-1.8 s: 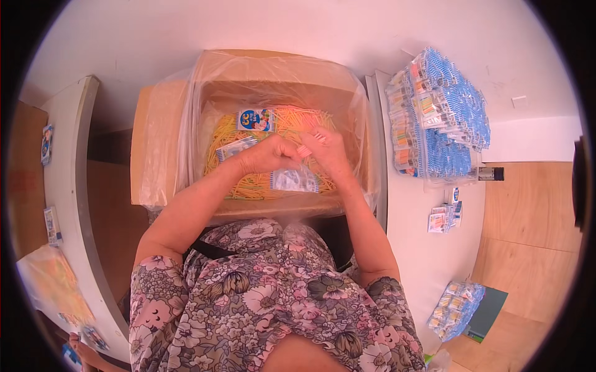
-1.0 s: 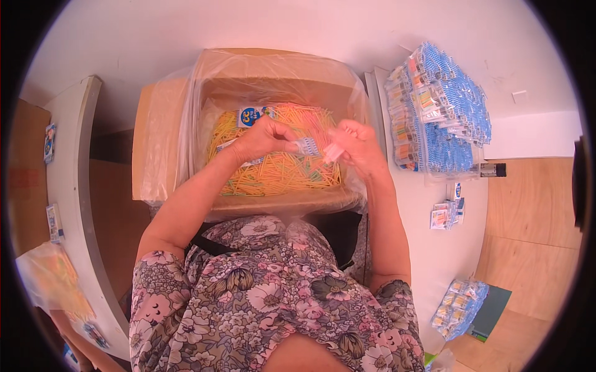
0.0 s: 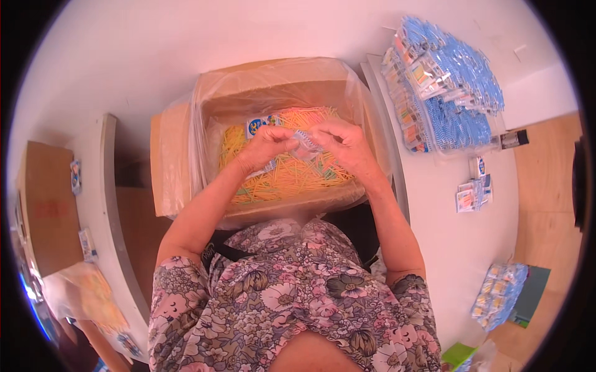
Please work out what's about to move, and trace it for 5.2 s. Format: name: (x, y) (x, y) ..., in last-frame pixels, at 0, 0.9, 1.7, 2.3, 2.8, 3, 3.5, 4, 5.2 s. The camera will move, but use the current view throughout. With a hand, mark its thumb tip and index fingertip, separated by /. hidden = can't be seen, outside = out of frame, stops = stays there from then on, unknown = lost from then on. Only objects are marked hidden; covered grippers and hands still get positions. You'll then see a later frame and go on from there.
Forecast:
small blue-striped plastic packet: (306, 143) (356, 170) (365, 177) (368, 184) (464, 206) (462, 201) (462, 207) stops
bunch of pink candy sticks: (313, 139) (366, 176) (371, 185) (376, 189) hidden hidden hidden hidden hidden
small blue-striped plastic packet: hidden hidden hidden hidden hidden (259, 160) (261, 151) (265, 156) (264, 149)
left hand: (296, 145)/(303, 144) (359, 167)/(364, 167) (367, 174)/(373, 173) (358, 179)/(364, 177) (252, 170)/(248, 154) (252, 171)/(245, 150) (254, 158)/(250, 148) (258, 163)/(259, 157) (257, 153)/(255, 150)
right hand: (321, 131)/(316, 135) (412, 164)/(409, 153) (415, 159)/(409, 132) (392, 196)/(399, 178) (481, 200)/(492, 195) (473, 191)/(483, 182) (328, 165)/(326, 154) (284, 161)/(286, 160) (311, 127)/(310, 124)

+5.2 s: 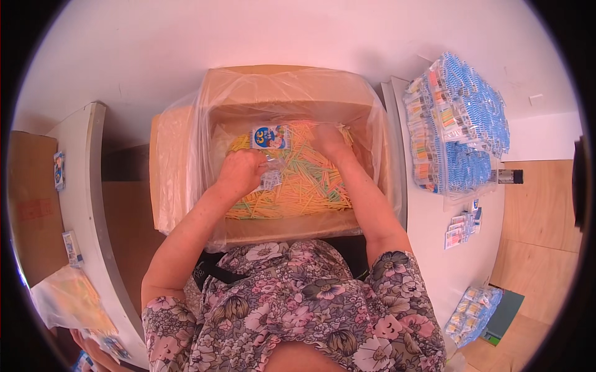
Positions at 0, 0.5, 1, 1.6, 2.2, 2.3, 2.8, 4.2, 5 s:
small blue-striped plastic packet: (271, 165) (275, 164) (322, 182) (318, 191) (321, 183) (317, 180) (312, 178) (319, 194) (317, 193)
bunch of yellow candy sticks: hidden (323, 121) (309, 153) (318, 163) (312, 163) (314, 160) (315, 164) stops
left hand: (263, 168)/(261, 165) (265, 169)/(267, 162) (308, 188)/(312, 181) (314, 192)/(319, 187) (315, 190)/(316, 183) (312, 188)/(313, 181) (305, 183)/(308, 180) (313, 196)/(316, 194) (312, 190)/(316, 186)
right hand: (317, 139)/(316, 135) (321, 134)/(322, 135) (308, 164)/(308, 171) (330, 166)/(313, 166) (329, 152)/(322, 154) (329, 153)/(320, 161) (316, 148)/(319, 154) (314, 169)/(315, 168) (315, 167)/(308, 143)

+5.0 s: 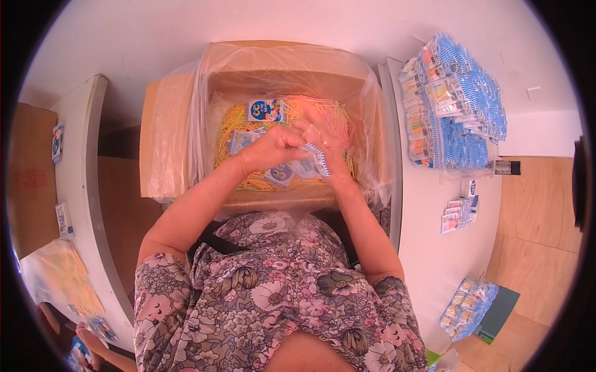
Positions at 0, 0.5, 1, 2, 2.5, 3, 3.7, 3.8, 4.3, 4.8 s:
small blue-striped plastic packet: (310, 162) (302, 143) (301, 119) (310, 161) (307, 145) (308, 147) (306, 146) (304, 148) (311, 138) (394, 174)
bunch of yellow candy sticks: (307, 135) (293, 110) (286, 94) (301, 128) (324, 181) (331, 147) (313, 142) (321, 146) (357, 162) (390, 178)
left hand: (305, 158)/(310, 154) (298, 136)/(305, 135) (293, 115)/(300, 115) (302, 149)/(310, 145) (302, 142)/(304, 143) (301, 151)/(305, 147) (299, 147)/(305, 145) (298, 146)/(304, 144) (301, 142)/(308, 139) (322, 147)/(326, 146)
right hand: (308, 131)/(303, 112) (306, 113)/(298, 108) (309, 155)/(308, 150) (297, 120)/(306, 126) (321, 163)/(323, 162) (327, 125)/(335, 135) (315, 119)/(324, 121) (310, 123)/(320, 123) (316, 150)/(323, 124) (401, 182)/(404, 172)

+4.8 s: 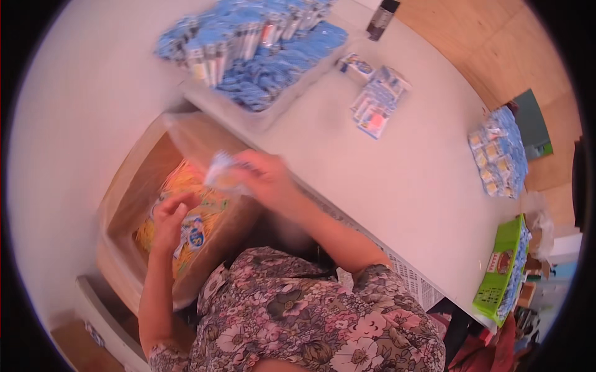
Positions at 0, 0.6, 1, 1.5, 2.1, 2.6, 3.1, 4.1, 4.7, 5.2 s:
small blue-striped plastic packet: (226, 173) (370, 128) (366, 134) (358, 143) hidden hidden hidden hidden hidden hidden
bunch of yellow candy sticks: (226, 179) (371, 128) (367, 133) hidden hidden hidden hidden hidden hidden hidden
stack of filled candy packets: (372, 113) (375, 114) (372, 124) (362, 137) (352, 135) (362, 138) (358, 142) (240, 30) hidden hidden
left hand: (188, 204)/(192, 200) (196, 212)/(196, 211) (242, 193)/(245, 180) (352, 151)/(348, 131) (347, 153)/(336, 115) (332, 166)/(332, 130) (262, 47)/(261, 27) (243, 33)/(236, 7) (206, 92)/(206, 53) (178, 237)/(171, 229)
right hand: (241, 170)/(237, 160) (378, 109)/(396, 91) (373, 116)/(384, 98) (370, 145)/(382, 122) (348, 146)/(353, 128) (359, 145)/(365, 131) (357, 149)/(359, 138) (249, 29)/(252, 22) (286, 12)/outside (533, 282)/(536, 274)

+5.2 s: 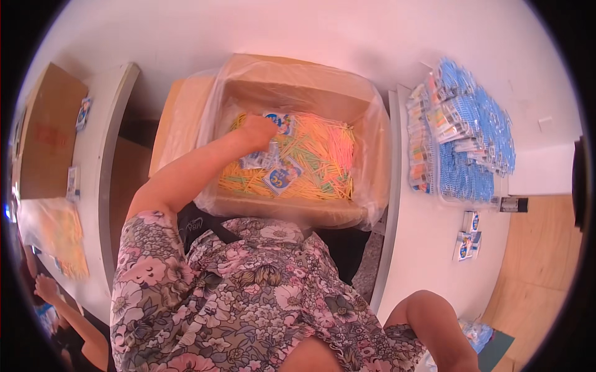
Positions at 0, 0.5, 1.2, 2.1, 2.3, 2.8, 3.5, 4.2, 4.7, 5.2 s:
small blue-striped plastic packet: (281, 176) (281, 176) (281, 176) (291, 118) (293, 130) (302, 123) (298, 114) (311, 186) (309, 191) (308, 166)
bunch of yellow candy sticks: hidden hidden hidden hidden hidden hidden hidden (315, 152) (312, 159) (321, 201)
stack of empty blue-logo packets: (278, 123) (278, 123) (291, 124) hidden hidden hidden hidden (285, 121) stops
left hand: (263, 151)/(265, 139) (263, 157)/(269, 138) (282, 130)/(287, 122) (280, 119)/(281, 118) (286, 128)/(289, 127) (294, 120)/(298, 124) (288, 114)/(292, 118) (294, 187)/(303, 183) (301, 181)/(305, 176) (303, 165)/(310, 166)
right hand: outside (447, 369)/(477, 342) (305, 167)/(301, 161) (303, 125)/(301, 123) (297, 129)/(295, 120) (305, 114)/(305, 112) (294, 195)/(295, 195) (307, 158)/(307, 159) (303, 157)/(312, 159) (317, 187)/(320, 189)

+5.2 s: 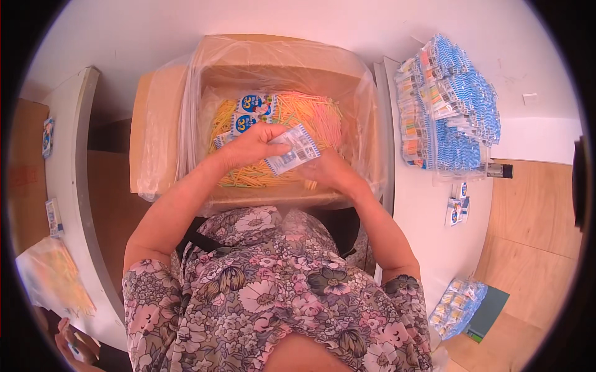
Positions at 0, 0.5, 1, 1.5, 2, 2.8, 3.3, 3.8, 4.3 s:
small blue-striped plastic packet: (292, 149) (295, 151) (294, 148) (291, 147) (300, 149) (451, 213) stops
bunch of yellow candy sticks: (311, 181) (332, 159) (330, 160) (294, 141) (384, 179) (450, 214) stops
small blue-striped plastic packet: (250, 123) (250, 123) (250, 123) (250, 123) (249, 124) (249, 126) (300, 108) (261, 92) (267, 90)
left hand: (290, 151)/(296, 150) (284, 142)/(287, 144) (285, 153)/(286, 148) (283, 153)/(289, 148) (282, 154)/(286, 148) (252, 126)/(246, 108) (284, 106)/(289, 105) (262, 94)/(266, 87) (271, 95)/(276, 87)
right hand: (305, 168)/(308, 169) (325, 134)/(331, 144) (322, 138)/(329, 147) (296, 129)/(302, 119) (326, 162)/(329, 145) (460, 209)/(470, 208) (313, 161)/(309, 160) (295, 171)/(296, 172) (300, 180)/(297, 178)

